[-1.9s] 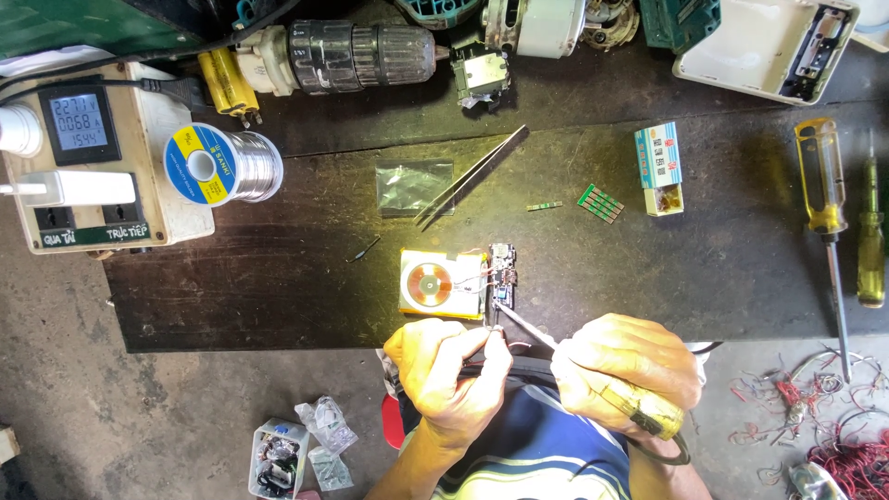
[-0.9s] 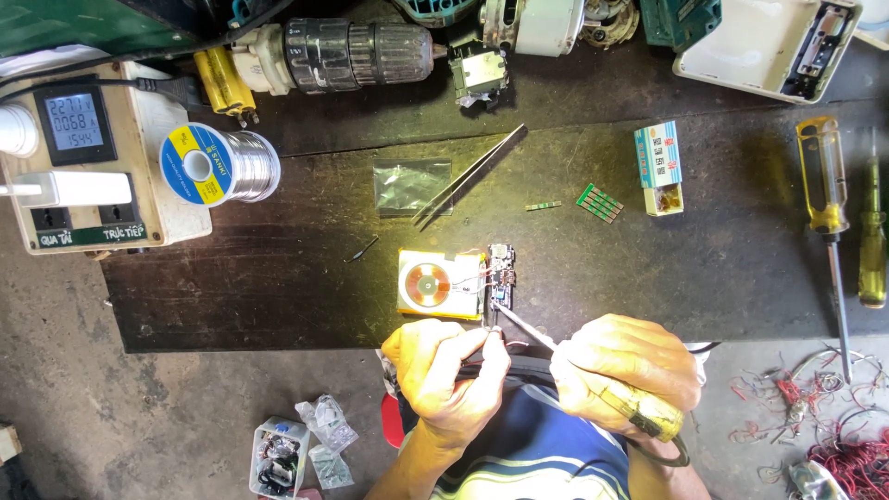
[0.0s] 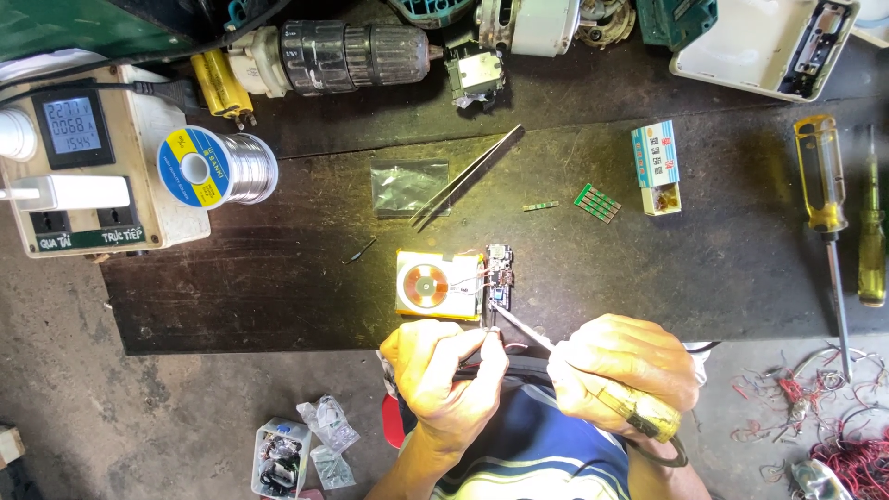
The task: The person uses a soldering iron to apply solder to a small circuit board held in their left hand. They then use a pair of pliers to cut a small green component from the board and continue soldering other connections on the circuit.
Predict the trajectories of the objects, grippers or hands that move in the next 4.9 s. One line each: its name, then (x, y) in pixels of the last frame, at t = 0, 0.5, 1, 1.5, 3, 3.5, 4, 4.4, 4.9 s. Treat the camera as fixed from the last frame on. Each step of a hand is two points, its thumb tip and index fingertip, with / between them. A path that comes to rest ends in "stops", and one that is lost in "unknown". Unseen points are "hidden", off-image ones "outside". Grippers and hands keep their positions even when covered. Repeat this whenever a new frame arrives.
yellow-handled soldering iron: (594, 381) (595, 380) (596, 380) (603, 381) (616, 374) (616, 376) (625, 360) (619, 356) (566, 376)
small green strip with red and black wires: (510, 346) (510, 347) (511, 345) (511, 346) (509, 344) (508, 343) (506, 343) (503, 342) (492, 371)
left hand: (492, 329)/(487, 337) (492, 327)/(487, 337) (493, 327)/(488, 336) (490, 327)/(484, 339) (492, 326)/(484, 338) (491, 327)/(483, 336) (492, 328)/(482, 336) (485, 340)/(478, 336) (440, 329)/(436, 273)
right hand: (551, 344)/(570, 362) (550, 348)/(570, 361) (552, 347)/(570, 361) (554, 361)/(580, 360) (579, 373)/(591, 351) (579, 369)/(593, 350) (601, 369)/(607, 339) (605, 387)/(598, 351) (524, 359)/(532, 370)

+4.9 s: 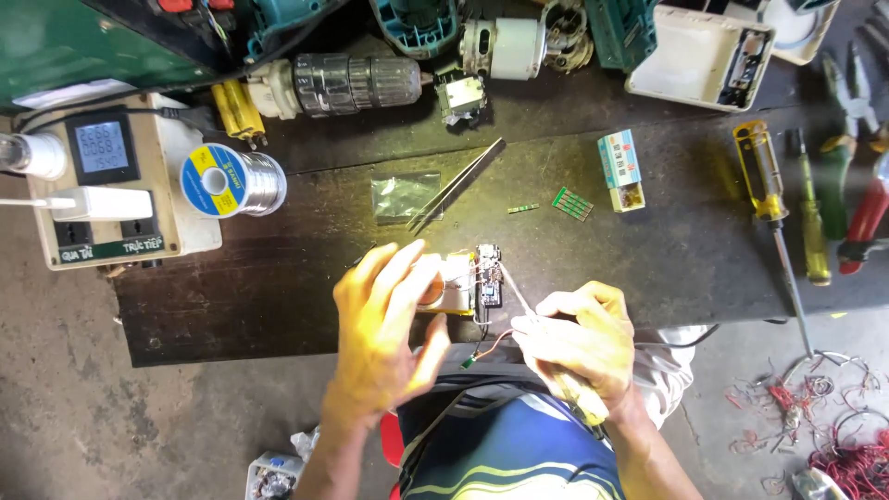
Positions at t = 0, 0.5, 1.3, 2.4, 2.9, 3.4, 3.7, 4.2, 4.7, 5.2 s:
yellow-handled soldering iron: (553, 350) (570, 349) (581, 297) (550, 284) (521, 290) (603, 332) (603, 350) (595, 351) (597, 344) (597, 342)
small green strip with red and black wires: (486, 350) (497, 370) (502, 338) (480, 291) hidden hidden hidden hidden hidden hidden
left hand: (438, 317)/(432, 263) (426, 314)/(439, 270) (458, 334)/(463, 285) (457, 287)/(462, 282) (462, 301)/(463, 290) (474, 290)/(469, 294) (484, 289)/(475, 293) (486, 280)/(476, 285) (490, 278)/(483, 274) (486, 283)/(481, 277)
right hand: (515, 339)/(522, 346) (523, 335)/(547, 354) (528, 283)/(570, 284) (522, 295)/(538, 271) (500, 294)/(498, 260) (606, 376)/(580, 333) (578, 346)/(578, 336) (560, 340)/(567, 343) (558, 324)/(583, 326) (559, 326)/(582, 333)

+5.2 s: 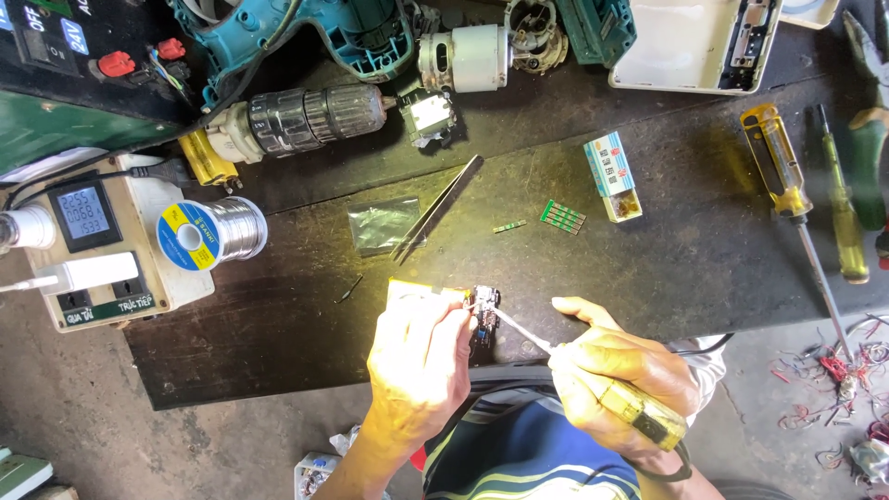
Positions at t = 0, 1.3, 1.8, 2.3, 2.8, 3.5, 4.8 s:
yellow-handled soldering iron: (593, 381) (570, 375) stops
right hand: (552, 361)/(575, 373) (530, 349)/(546, 358) (535, 349)/(546, 358) (534, 349)/(547, 359) (535, 354)/(545, 362) (539, 357)/(552, 368) (535, 351)/(547, 359)

